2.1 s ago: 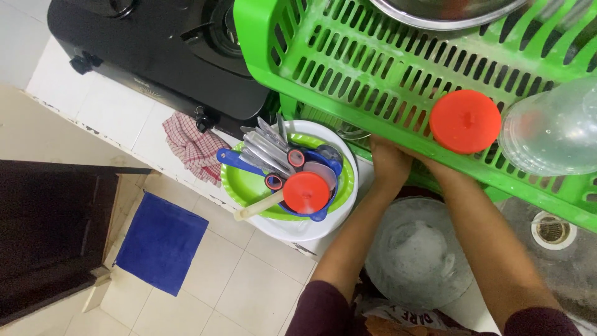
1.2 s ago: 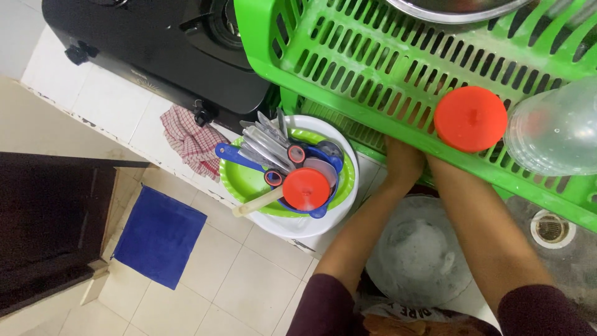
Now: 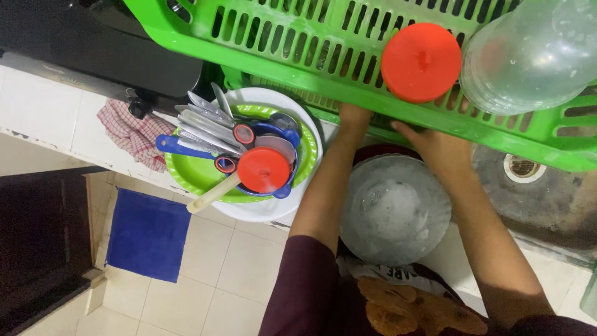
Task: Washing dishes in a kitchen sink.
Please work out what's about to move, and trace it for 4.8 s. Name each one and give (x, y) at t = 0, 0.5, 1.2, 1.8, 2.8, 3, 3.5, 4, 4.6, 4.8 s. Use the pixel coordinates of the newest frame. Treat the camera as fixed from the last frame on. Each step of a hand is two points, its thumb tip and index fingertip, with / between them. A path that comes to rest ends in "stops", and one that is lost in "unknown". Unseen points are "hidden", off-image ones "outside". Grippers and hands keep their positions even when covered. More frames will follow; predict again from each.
lime green plastic mug: hidden hidden hidden hidden outside outside (514, 168) (500, 146) (544, 140) (536, 141)
left hand: (373, 90)/(372, 84) (387, 107)/(384, 98) (383, 106)/(383, 98) (427, 173)/(421, 143) (546, 21)/outside (542, 30)/(527, 28) (511, 195)/(503, 183) (488, 171)/(481, 162) (528, 163)/(518, 155) (519, 165)/(510, 157)
right hand: (398, 124)/(416, 99) (398, 117)/(420, 86) (419, 140)/(432, 107) (438, 172)/(457, 136) (529, 204)/(519, 191) (532, 200)/(524, 188) (545, 184)/(563, 169) outside outside outside

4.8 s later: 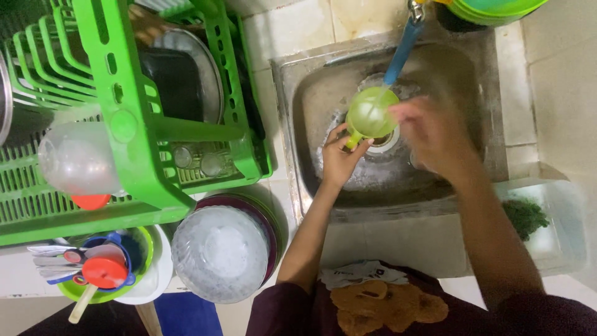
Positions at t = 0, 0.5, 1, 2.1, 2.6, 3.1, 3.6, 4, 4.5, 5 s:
lime green plastic mug: (371, 114) (364, 115) (376, 109) (376, 113) (382, 112) (376, 106) (372, 104) (356, 124) (329, 148) (361, 131)
yellow tap handle: outside outside outside (432, 6) stops
left hand: (369, 144)/(362, 139) (367, 146)/(362, 136) (372, 140)/(365, 133) (374, 143)/(368, 134) (376, 144)/(370, 137) (361, 146)/(354, 133) (351, 144)/(334, 125) (361, 146)/(355, 148) (349, 166)/(351, 164) (363, 157)/(359, 149)
right hand: (401, 121)/(396, 114) (356, 97)/(358, 113) (444, 9)/outside (351, 128)/(370, 117) (351, 112)/(358, 120) (377, 131)/(372, 131) (377, 124)/(370, 120) (375, 121)/(366, 113) (371, 110)/(360, 102) (367, 156)/(365, 135)

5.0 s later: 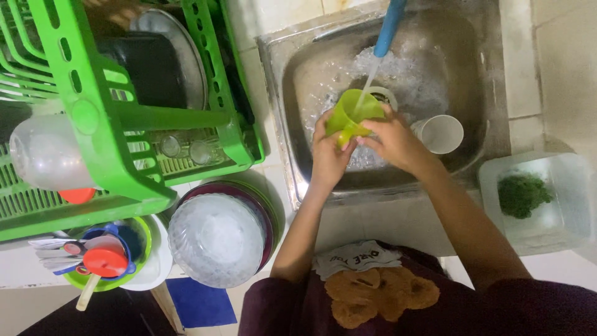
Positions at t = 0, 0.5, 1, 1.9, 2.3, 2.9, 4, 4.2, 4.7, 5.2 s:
lime green plastic mug: (354, 114) (363, 81) (362, 79) (357, 90) (355, 106) (360, 104) (365, 86) (364, 92) (359, 95) (358, 95)
left hand: (357, 142)/(353, 133) (327, 143)/(323, 131) (350, 145)/(328, 112) (350, 139)/(319, 106) (351, 134)/(341, 127) (356, 135)/(345, 129) (359, 119)/(341, 132) (363, 123)/(349, 126) (369, 124)/(357, 119) (362, 120)/(349, 124)
right hand: (361, 140)/(358, 118) (366, 109)/(362, 94) (361, 111)/(358, 100) (356, 112)/(352, 106) (361, 124)/(353, 118) (339, 113)/(337, 126) (414, 6)/outside (349, 108)/(362, 100) (353, 69)/(347, 103) (363, 46)/(351, 79)

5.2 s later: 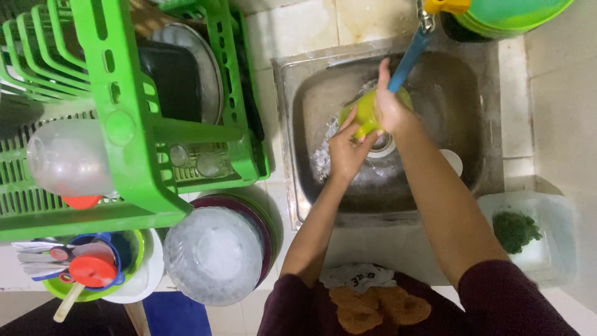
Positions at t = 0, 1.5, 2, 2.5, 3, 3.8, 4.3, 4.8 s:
lime green plastic mug: (373, 110) (381, 108) (339, 103) (360, 113) (406, 107) (364, 116) (386, 112) (397, 105)
left hand: (377, 135)/(363, 137) (354, 105)/(366, 117) (340, 126)/(306, 104) (361, 138)/(326, 116) (380, 89)/(374, 88) (341, 104)/(335, 114) (346, 128)/(375, 138) (387, 140)/(367, 121)
right hand: (382, 64)/(366, 95) (381, 137)/(378, 133) (380, 114)/(373, 107) (394, 107)/(383, 107) (415, 137)/(412, 124) (409, 134)/(419, 112) (397, 149)/(386, 131) (394, 136)/(392, 121)

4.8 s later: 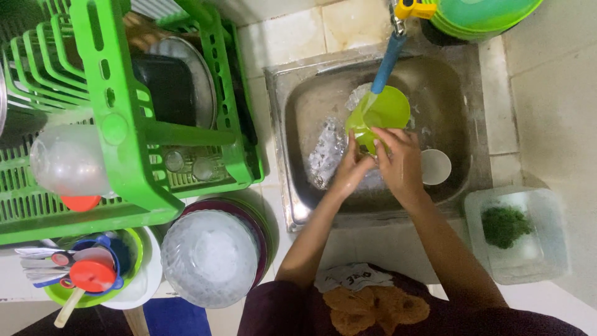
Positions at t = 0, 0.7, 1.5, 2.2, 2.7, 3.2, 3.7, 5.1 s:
lime green plastic mug: (378, 114) (368, 117) (372, 119) (370, 123) (367, 120) (365, 122) (360, 125) (368, 115)
left hand: (370, 147)/(353, 130) (349, 146)/(346, 124) (351, 145)/(351, 124) (350, 147)/(350, 129) (357, 146)/(353, 131) (356, 149)/(345, 132) (348, 157)/(336, 131) (323, 152)/(322, 142)
right hand: (376, 144)/(374, 129) (429, 40)/(440, 16) (426, 12)/(418, 11) (428, 12)/outside (405, 14)/outside (403, 66)/(430, 41) (353, 87)/(336, 97) (364, 137)/(360, 128)

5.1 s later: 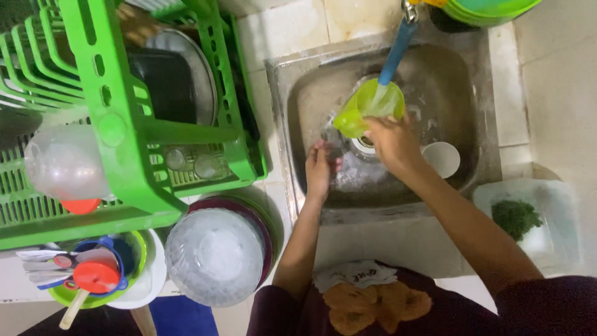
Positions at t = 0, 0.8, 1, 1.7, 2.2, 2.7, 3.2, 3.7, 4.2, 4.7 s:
lime green plastic mug: (371, 106) (330, 134) (324, 134) (363, 124) (363, 110) (362, 104) (363, 108) (364, 116) (337, 119) (330, 128)
left hand: (325, 145)/(324, 134) (336, 135)/(327, 135) (337, 143)/(324, 138) (341, 128)/(356, 135) (316, 136)/(344, 149) (322, 149)/(330, 157) (334, 143)/(341, 150) (316, 129)/(357, 137) (339, 130)/(314, 119) (338, 131)/(291, 126)
right hand: (367, 129)/(363, 120) (374, 107)/(364, 102) (366, 108)/(357, 103) (363, 153)/(388, 94) (356, 134)/(386, 82) (351, 128)/(385, 86) (354, 130)/(392, 85) (352, 139)/(384, 92) (379, 116)/(370, 105) (368, 131)/(367, 109)

